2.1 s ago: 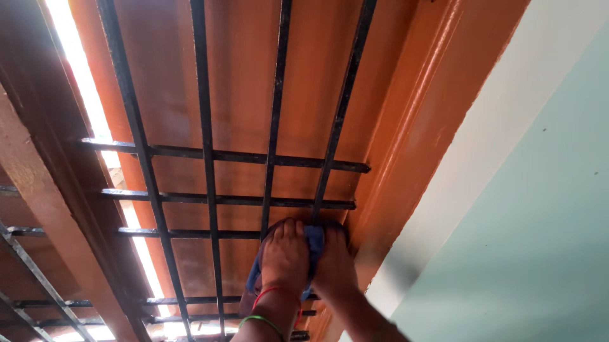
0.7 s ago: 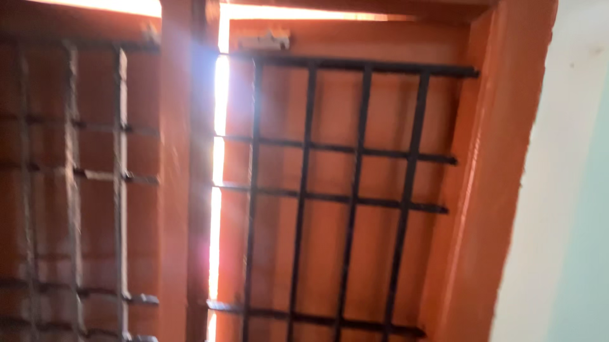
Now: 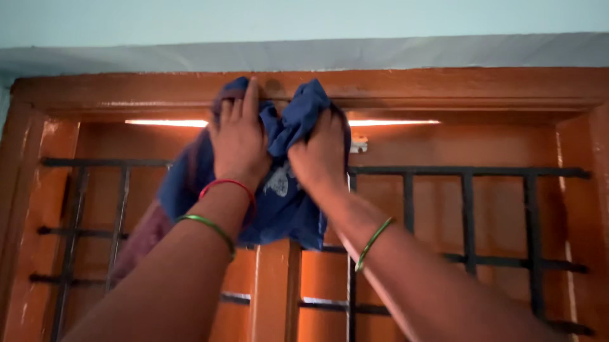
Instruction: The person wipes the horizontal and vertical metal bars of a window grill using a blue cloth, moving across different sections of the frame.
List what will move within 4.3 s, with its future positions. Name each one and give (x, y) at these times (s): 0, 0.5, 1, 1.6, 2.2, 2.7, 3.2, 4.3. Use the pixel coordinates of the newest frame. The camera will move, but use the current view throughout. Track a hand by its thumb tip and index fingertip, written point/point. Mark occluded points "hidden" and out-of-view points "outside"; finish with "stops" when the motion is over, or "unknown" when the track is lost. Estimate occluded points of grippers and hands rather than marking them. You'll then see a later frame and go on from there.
blue cloth: (266, 176) (258, 158) (262, 151) (348, 146) (515, 141) (482, 137) (331, 135) (517, 134)
left hand: (262, 125)/(250, 76) (241, 112)/(214, 91) (243, 113)/(213, 98) (342, 115)/(331, 83) (510, 102)/(523, 62) (463, 129)/(493, 111) (321, 110)/(332, 72) (495, 109)/(510, 69)
right hand: (292, 122)/(311, 99) (254, 118)/(252, 83) (248, 111)/(240, 85) (375, 116)/(359, 102) (522, 132)/(514, 110) (507, 120)/(519, 82) (354, 116)/(349, 79) (545, 115)/(535, 103)

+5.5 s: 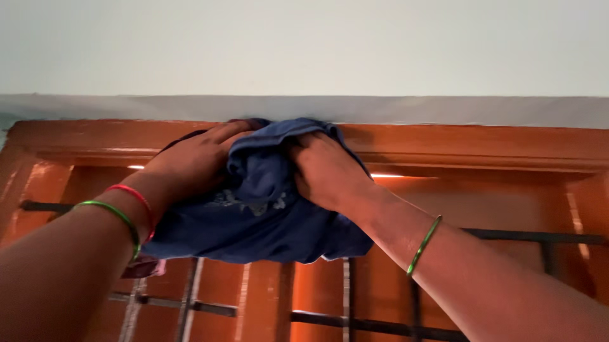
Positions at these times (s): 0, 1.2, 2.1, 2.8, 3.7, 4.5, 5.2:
blue cloth: (259, 195) (121, 183) (119, 183) (234, 176) (222, 182) (85, 186) (23, 242)
left hand: (234, 167)/(260, 137) (102, 168)/(112, 131) (117, 171)/(40, 139) (243, 159)/(166, 150) (224, 171)/(160, 133) (77, 180)/(60, 128) (11, 210)/outside
right hand: (296, 170)/(283, 150) (149, 162)/(141, 138) (136, 157)/(105, 153) (247, 178)/(233, 159) (233, 180)/(219, 157) (105, 171)/(96, 158) (31, 228)/(34, 214)

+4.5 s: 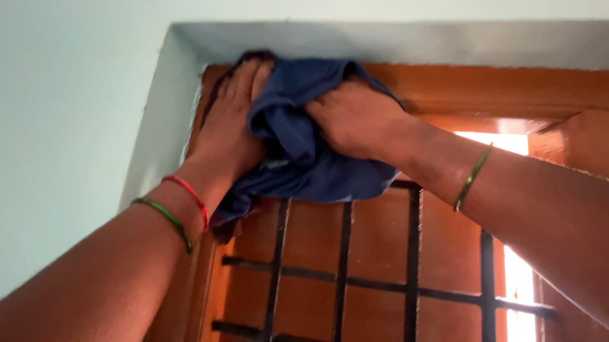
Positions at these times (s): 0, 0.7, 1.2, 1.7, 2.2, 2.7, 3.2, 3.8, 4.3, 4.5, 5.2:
blue cloth: (290, 138) (231, 199) (214, 240) (233, 210) (206, 245) outside outside outside outside (266, 303) (279, 213)
left hand: (275, 131)/(270, 66) (222, 163)/(207, 120) (195, 203)/(176, 164) (194, 179)/(191, 154) (165, 219)/(182, 188) outside/(158, 305) outside outside outside/(172, 330) (185, 271)/(185, 251) (266, 149)/(252, 152)
right hand: (320, 120)/(302, 105) (235, 185)/(230, 169) (211, 226)/(197, 208) (233, 202)/(221, 181) (192, 256)/(195, 231) outside/(166, 324) outside outside outside (389, 241)/(383, 216) (293, 158)/(297, 154)

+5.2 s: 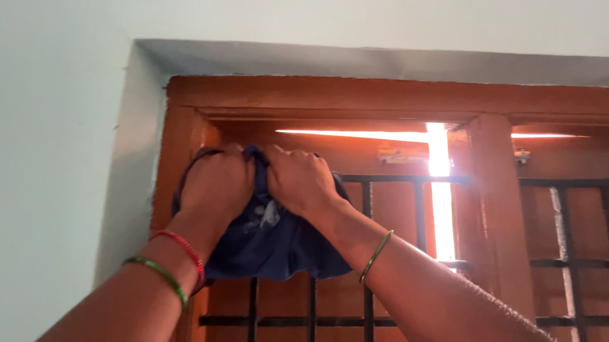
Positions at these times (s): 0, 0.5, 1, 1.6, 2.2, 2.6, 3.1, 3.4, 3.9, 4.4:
blue cloth: (265, 219) (312, 214) (412, 219) (377, 223) (262, 228) (387, 221) (391, 225) (339, 229) (277, 228) (361, 222)
left hand: (248, 160)/(232, 163) (312, 155)/(296, 159) (419, 157)/(405, 161) (362, 156)/(344, 165) (242, 170)/(227, 168) (396, 160)/(379, 171) (379, 157)/(380, 134) (290, 160)/(290, 161) (238, 157)/(244, 154) (350, 158)/(338, 163)
right hand: (276, 168)/(277, 163) (342, 176)/(336, 161) (461, 188)/(445, 171) (406, 182)/(399, 167) (288, 201)/(269, 165) (426, 195)/(413, 170) (425, 199)/(418, 171) (347, 194)/(341, 163) (272, 189)/(257, 161) (401, 179)/(377, 163)

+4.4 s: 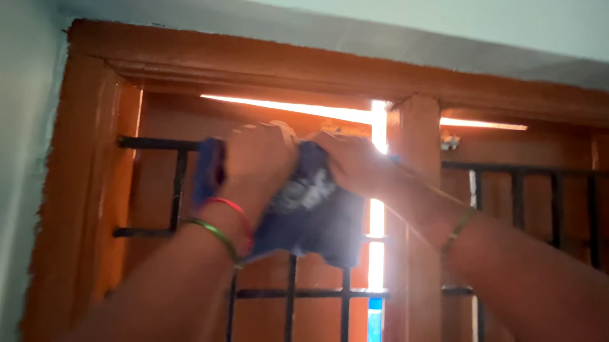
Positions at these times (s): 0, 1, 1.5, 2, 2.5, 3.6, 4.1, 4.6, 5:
blue cloth: (293, 199) (235, 201) (201, 202) (172, 260) outside (238, 294) (243, 208) (250, 265) outside
left hand: (284, 134)/(275, 139) (187, 145)/(203, 122) (135, 155)/(153, 124) (136, 263)/(143, 238) outside (183, 257)/(123, 225) (246, 186)/(217, 161) (241, 267)/(225, 234) outside/(217, 329)
right hand: (333, 157)/(312, 140) (231, 151)/(223, 130) (174, 164)/(172, 143) (142, 276)/(152, 234) outside (219, 196)/(242, 168) (255, 169)/(255, 129) (261, 236)/(265, 235) outside/(249, 321)

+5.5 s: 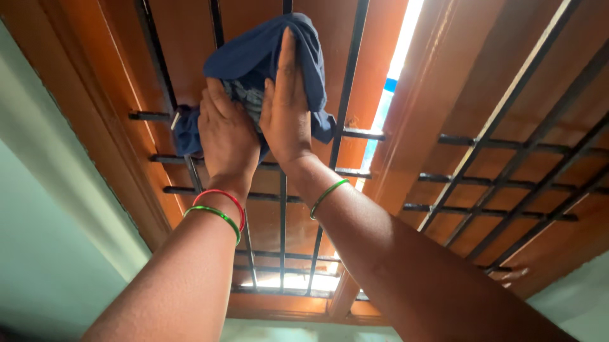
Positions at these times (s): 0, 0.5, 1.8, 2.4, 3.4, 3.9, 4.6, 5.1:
blue cloth: (257, 90) (258, 121) outside outside outside outside outside outside
left hand: (241, 107)/(209, 73) (234, 118)/(220, 101) outside outside outside outside outside outside
right hand: (270, 78)/(290, 35) (281, 128)/(294, 97) outside outside unknown

